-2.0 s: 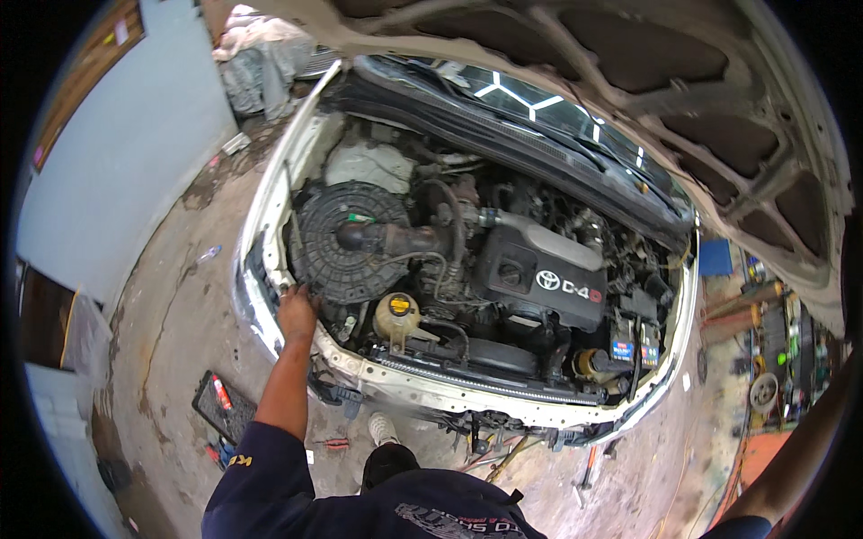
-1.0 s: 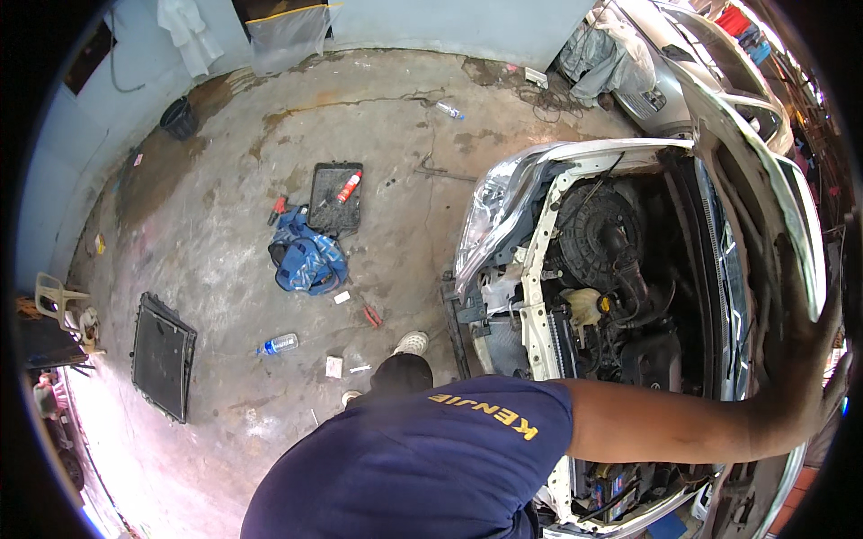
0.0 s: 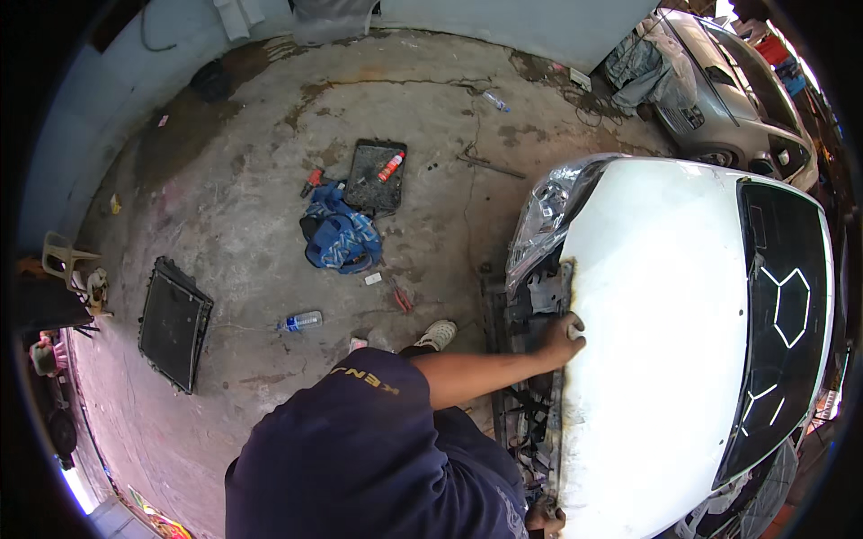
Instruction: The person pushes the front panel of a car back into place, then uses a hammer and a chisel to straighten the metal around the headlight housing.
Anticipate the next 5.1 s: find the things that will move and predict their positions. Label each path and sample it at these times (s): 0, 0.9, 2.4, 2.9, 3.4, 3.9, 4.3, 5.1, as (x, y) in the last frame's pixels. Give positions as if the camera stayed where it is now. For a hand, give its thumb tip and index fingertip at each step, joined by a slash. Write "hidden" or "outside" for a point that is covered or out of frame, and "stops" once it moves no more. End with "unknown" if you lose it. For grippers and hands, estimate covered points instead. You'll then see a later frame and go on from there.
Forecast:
white car hood: (647, 344) (628, 356) (634, 384) (634, 384) (634, 384) (634, 384) (616, 415) (633, 408)
left hand: (584, 342)/(581, 330) (560, 325)/(535, 318) (457, 314)/(456, 308) (451, 342)/(454, 328) (486, 371)/(495, 357) (529, 472)/(542, 470) (540, 504)/(559, 511) (545, 512)/(572, 517)
right hand: (562, 497)/(557, 495) (562, 509)/(559, 495) (401, 504)/(393, 505) (382, 480)/(385, 476) (365, 483)/(355, 480) (357, 482)/(356, 480) (300, 448)/(302, 445) (374, 521)/(366, 517)

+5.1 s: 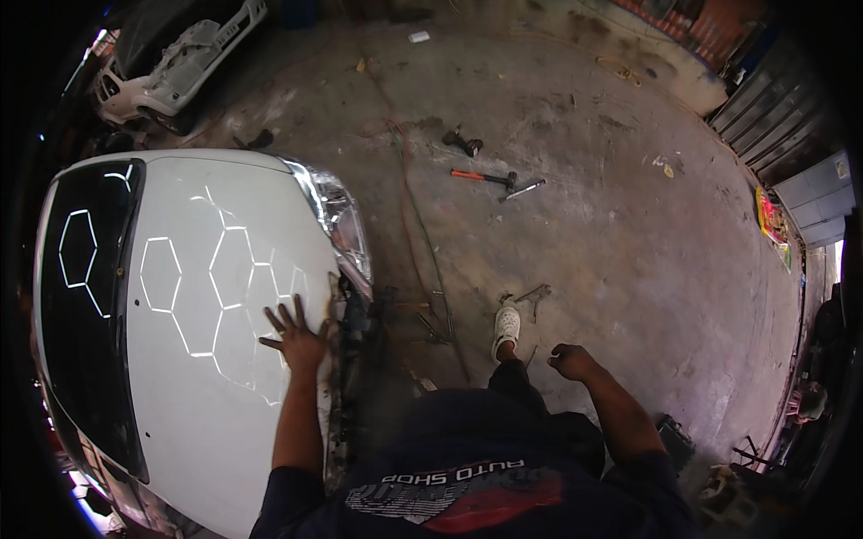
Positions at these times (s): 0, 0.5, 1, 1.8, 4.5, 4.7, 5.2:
white car hood: (229, 323) (216, 344) (209, 339) (208, 334) (232, 375) stops
wooden-handled body hammer: hidden hidden hidden hidden (468, 326) (496, 339) (536, 373)
left hand: (328, 324)/(292, 299) (324, 286)/(266, 276) stops
right hand: (549, 361)/(556, 355) (588, 345)/(589, 341) (550, 327)/(549, 322) (545, 329)/(548, 329) (450, 319)/(454, 321) (482, 337)/(482, 338) (521, 369)/(512, 364)

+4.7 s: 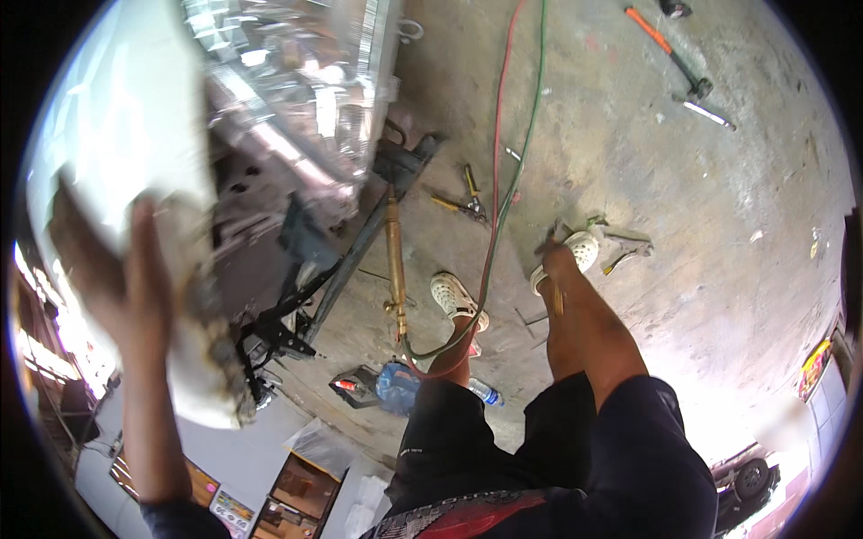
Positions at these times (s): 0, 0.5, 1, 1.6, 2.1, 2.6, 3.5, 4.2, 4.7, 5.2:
wooden-handled body hammer: (554, 269) (571, 395) (508, 423) (394, 456) (256, 444) (155, 412) (158, 382) (166, 386) (225, 429) (205, 412)
long steel chisel: hidden hidden hidden hidden hidden hidden (79, 332) (79, 332) (73, 303) (72, 300)
left hand: (128, 208)/(66, 188) (342, 424)/(315, 381) (386, 502)/(385, 497) (429, 490)/(427, 478) (348, 476)/(348, 470) (328, 468)/(330, 465) (183, 392)/(181, 387) (88, 339)/(84, 336) (79, 299)/(80, 291) (81, 298)/(81, 288)
right hand: (540, 255)/(538, 253) (559, 382)/(555, 363) (640, 409)/(639, 390) (419, 476)/(422, 464) (264, 455)/(263, 450) (143, 408)/(137, 410) (156, 390)/(152, 392) (170, 400)/(166, 405) (228, 438)/(231, 444) (210, 422)/(209, 425)

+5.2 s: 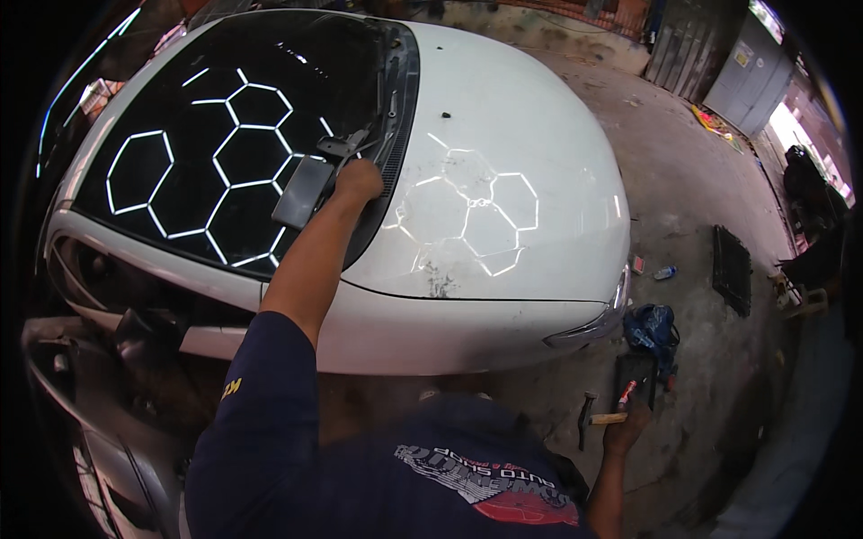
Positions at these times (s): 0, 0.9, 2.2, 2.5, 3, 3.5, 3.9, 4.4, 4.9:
wooden-handled body hammer: (604, 419) (618, 357) (502, 315) (483, 306) (476, 298) (478, 288) (493, 278) (522, 303) (497, 289)
long steel chisel: (376, 155) (300, 278) (292, 314) (275, 307) (260, 302) (253, 301) (259, 296) (279, 332) (289, 342)
left hand: (370, 181)/(366, 181) (218, 285)/(214, 258) (261, 310)/(253, 307) (249, 306)/(240, 304) (243, 300)/(234, 296) (239, 304)/(231, 296) (234, 300)/(232, 290) (284, 316)/(294, 316) (303, 318)/(306, 320)
right hand: (623, 413)/(631, 400) (621, 347)/(625, 337) (496, 339)/(504, 328) (484, 339)/(493, 329) (483, 337)/(495, 331) (481, 326)/(494, 320) (483, 323)/(495, 317) (486, 320)/(494, 317) (469, 320)/(482, 316)

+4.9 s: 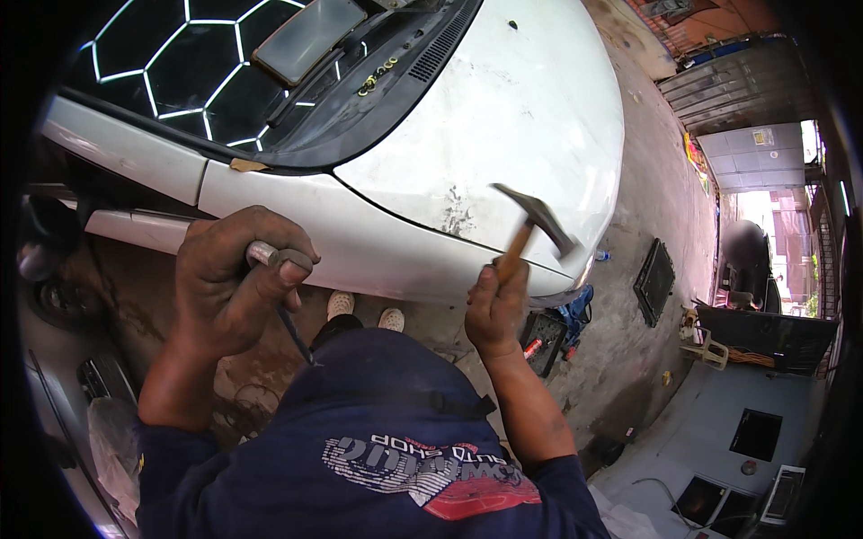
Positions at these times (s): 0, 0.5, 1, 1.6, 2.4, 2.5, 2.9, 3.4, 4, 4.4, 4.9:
wooden-handled body hammer: (519, 243) (519, 236) (506, 242) (537, 262) (488, 266) (494, 281) (537, 288) (487, 286) (470, 270) (488, 278) (505, 277)
long steel chisel: (283, 310) (279, 308) (291, 302) (306, 301) (337, 300) (339, 302) (342, 294) (337, 304) (336, 296) (355, 298) (358, 295)
left hand: (307, 257)/(302, 253) (303, 259)/(299, 253) (314, 255)/(311, 246) (329, 256)/(328, 249) (347, 252)/(343, 247) (351, 252)/(346, 246) (352, 240)/(346, 236) (320, 211)/(350, 224) (317, 208)/(347, 221) (331, 209)/(357, 220) (335, 203)/(360, 214)
right hand: (476, 266)/(489, 264) (487, 268)/(494, 267) (477, 274)/(483, 272) (487, 272)/(492, 270) (476, 295)/(487, 291) (473, 300)/(486, 291) (508, 301)/(512, 291) (459, 289)/(469, 278) (461, 295)/(474, 282) (469, 300)/(484, 290) (493, 301)/(502, 301)

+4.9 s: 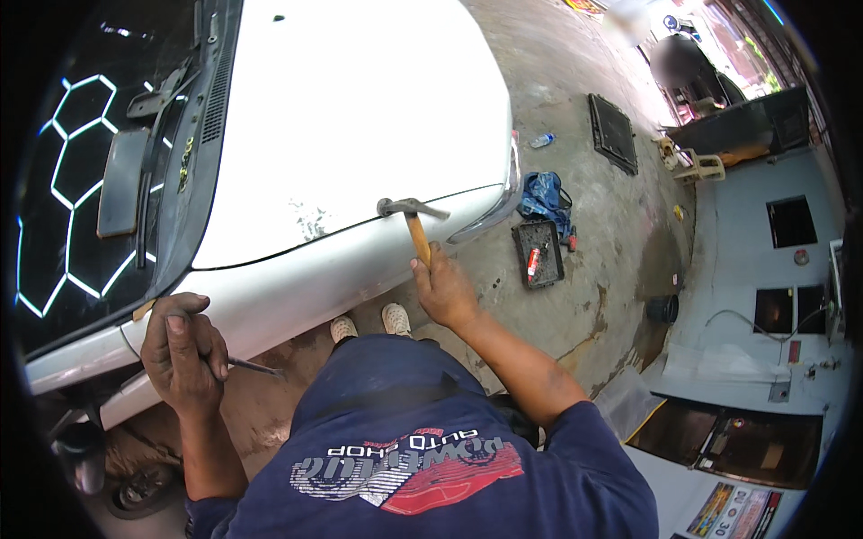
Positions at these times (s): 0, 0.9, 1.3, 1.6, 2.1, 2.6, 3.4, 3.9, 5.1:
wooden-handled body hammer: (417, 233) (578, 285) (599, 303) (586, 323) (558, 338) (554, 325) (537, 224) (520, 208) (530, 208)
long steel chisel: (236, 361) (590, 232) (588, 198) (586, 187) (568, 181) (555, 172) (519, 145) stops
left hand: (169, 315)/(201, 301) (591, 223)/(587, 189) (631, 182)/(624, 179) (607, 183)/(597, 186) (601, 181)/(597, 188) (593, 165)/(592, 168) (553, 99)/(555, 103) stops
right hand: (418, 263)/(430, 256) (564, 280)/(557, 279) (589, 298)/(583, 296) (579, 315)/(573, 313) (552, 329)/(544, 327) (546, 315)/(539, 313) (537, 231)/(538, 220) (521, 219)/(527, 207) (523, 218)/(528, 210)

